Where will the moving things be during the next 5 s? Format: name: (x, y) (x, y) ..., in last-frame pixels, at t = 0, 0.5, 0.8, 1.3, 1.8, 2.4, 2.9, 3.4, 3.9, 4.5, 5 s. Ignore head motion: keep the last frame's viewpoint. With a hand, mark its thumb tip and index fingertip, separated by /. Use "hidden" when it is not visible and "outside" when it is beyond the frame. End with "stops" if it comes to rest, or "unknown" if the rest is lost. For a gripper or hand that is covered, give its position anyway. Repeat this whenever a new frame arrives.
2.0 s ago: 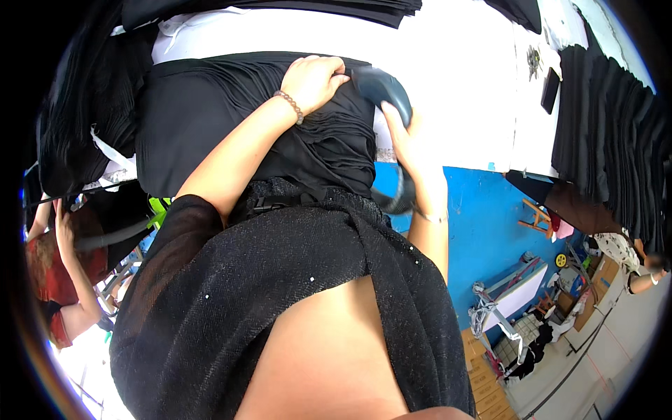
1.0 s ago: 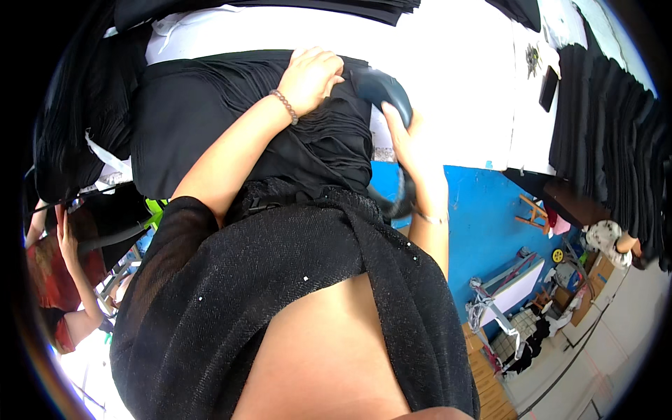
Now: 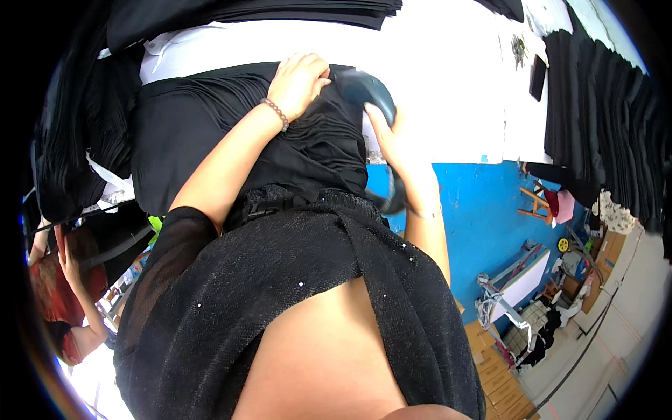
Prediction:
dark blue handheld thread trimmer with hose: (375, 94) (383, 93) (378, 82) (379, 109) (369, 86) (367, 85) (373, 95) (372, 88) (378, 104) (385, 99) (389, 116)
left hand: (326, 80)/(321, 75) (339, 80)/(334, 65) (337, 78)/(331, 71) (319, 96)/(308, 102) (333, 79)/(329, 63) (321, 76)/(312, 83) (322, 80)/(320, 62) (319, 69)/(306, 84) (331, 74)/(327, 68) (320, 89)/(301, 91) (315, 122)/(324, 95)
right hand: (367, 111)/(386, 126) (376, 105)/(388, 117) (373, 96)/(383, 109) (372, 115)/(388, 128) (365, 102)/(385, 115) (356, 99)/(383, 111) (361, 108)/(386, 119) (363, 106)/(386, 118) (371, 115)/(387, 127) (379, 116)/(392, 126) (387, 139)/(391, 139)

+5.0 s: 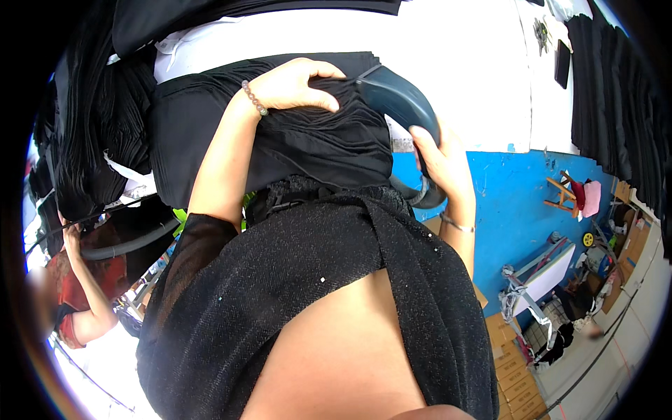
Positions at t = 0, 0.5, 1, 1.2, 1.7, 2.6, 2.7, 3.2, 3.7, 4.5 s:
dark blue handheld thread trimmer with hose: (411, 103) (427, 87) (404, 91) (402, 81) (400, 75) (399, 87) (398, 88) (398, 74) (405, 95) (392, 72)
left hand: (334, 111)/(342, 83) (316, 114)/(320, 118) (355, 60)/(358, 54) (352, 56)/(357, 53) (350, 64)/(357, 61) (349, 73)/(340, 65) (352, 75)/(340, 63) (342, 79)/(338, 68) (352, 73)/(338, 97) (350, 60)/(350, 54)
right hand: (409, 127)/(413, 127) (425, 105)/(423, 117) (395, 107)/(408, 118) (395, 93)/(405, 101) (396, 92)/(405, 101) (391, 93)/(411, 108) (389, 99)/(413, 116) (388, 85)/(411, 100) (394, 103)/(414, 119) (389, 93)/(407, 106)

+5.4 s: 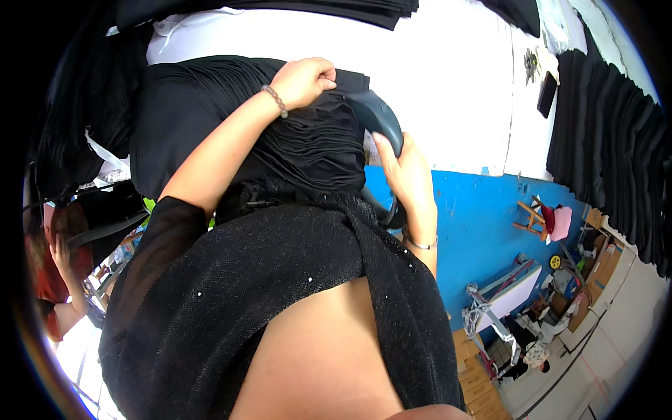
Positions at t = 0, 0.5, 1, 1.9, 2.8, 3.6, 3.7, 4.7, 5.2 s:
dark blue handheld thread trimmer with hose: (383, 121) (382, 101) (384, 111) (383, 102) (373, 102) (386, 118) (386, 122) (386, 126) (384, 97)
left hand: (331, 84)/(328, 78) (345, 74)/(349, 73) (343, 86)/(344, 88) (339, 84)/(336, 71) (337, 73)/(340, 75) (343, 75)/(355, 77) (343, 76)/(356, 78) (343, 89)/(340, 72) (347, 76)/(351, 78)
right hand: (376, 133)/(392, 147) (377, 121)/(392, 126) (385, 134)/(389, 136) (376, 118)/(391, 131) (369, 125)/(383, 130) (381, 134)/(388, 138) (381, 137)/(387, 140) (378, 137)/(391, 147) (381, 122)/(385, 130)

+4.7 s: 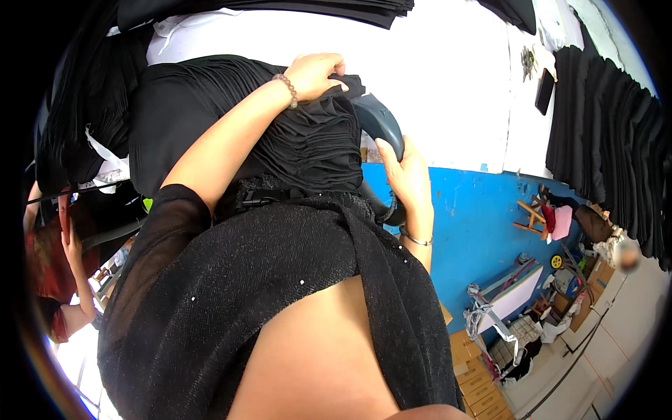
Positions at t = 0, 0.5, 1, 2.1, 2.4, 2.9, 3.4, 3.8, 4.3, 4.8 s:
dark blue handheld thread trimmer with hose: (384, 124) (382, 94) (398, 123) (439, 136) (438, 105) (416, 129) (410, 106) (409, 127) (408, 106) (405, 136)
stack of black garments: (246, 124) (247, 127) (249, 127) (269, 109) (270, 110) (275, 114) (276, 113) (274, 109) stops
left hand: (341, 88)/(338, 71) (345, 75)/(349, 77) (323, 99)/(311, 104) (368, 89)/(364, 73) (372, 78)/(372, 73) (360, 86)/(352, 83) (366, 86)/(364, 79) (350, 86)/(345, 82) (359, 83)/(359, 68) (366, 89)/(369, 79)
right hand: (377, 134)/(389, 144) (379, 119)/(383, 128) (389, 139)/(402, 147) (429, 151)/(428, 157) (429, 124)/(421, 134) (409, 138)/(417, 149) (401, 119)/(408, 132) (401, 131)/(406, 147) (399, 119)/(407, 137) (397, 139)/(402, 149)

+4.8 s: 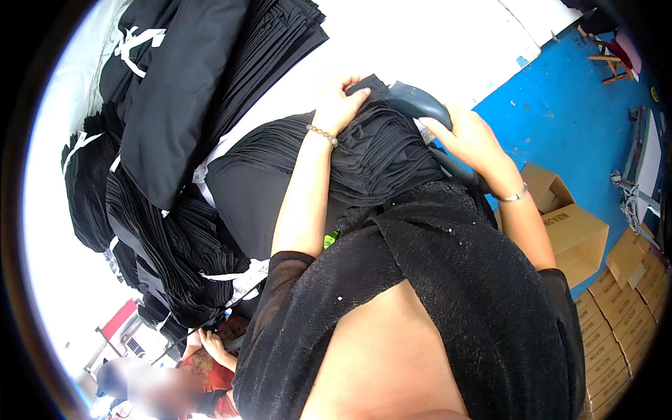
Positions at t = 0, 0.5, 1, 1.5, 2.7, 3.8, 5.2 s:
dark blue handheld thread trimmer with hose: (425, 104) (404, 93) (422, 101) (401, 128) (410, 63) (412, 108) (395, 96)
left hand: (369, 91)/(364, 81) (355, 89)/(354, 84) (350, 125)/(355, 123) (339, 99)/(344, 99) (363, 83)/(366, 82) (364, 113)/(353, 109) (352, 98)/(348, 96)
right hand: (417, 116)/(437, 115) (404, 112)/(429, 107) (431, 121)/(436, 117) (399, 147)/(427, 127) (417, 84)/(428, 98) (408, 120)/(438, 117) (396, 118)/(426, 112)

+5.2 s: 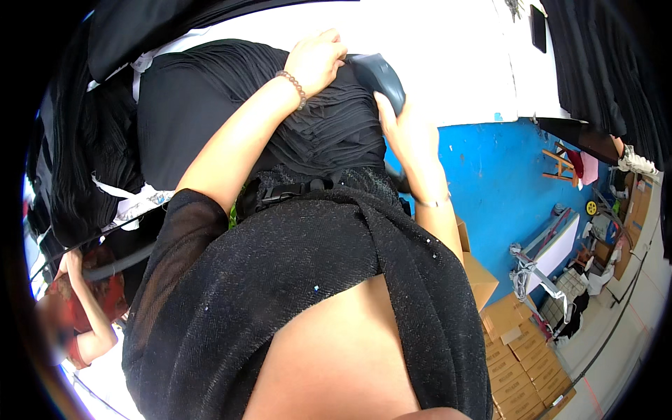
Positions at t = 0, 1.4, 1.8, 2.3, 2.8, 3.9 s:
dark blue handheld thread trimmer with hose: (385, 80) (383, 75) (386, 83) (390, 91) (457, 99) (384, 97)
stack of black garments: (259, 111) (257, 112) (259, 111) (259, 111) (271, 98) (269, 112)
left hand: (341, 61)/(339, 56) (346, 58)/(338, 53) (338, 64)/(329, 63) (348, 71)/(345, 56) (358, 42)/(353, 40) (336, 65)/(338, 67)
right hand: (376, 97)/(400, 109) (374, 96)/(399, 107) (376, 100)/(399, 109) (379, 106)/(402, 115) (452, 112)/(448, 124) (392, 112)/(401, 118)

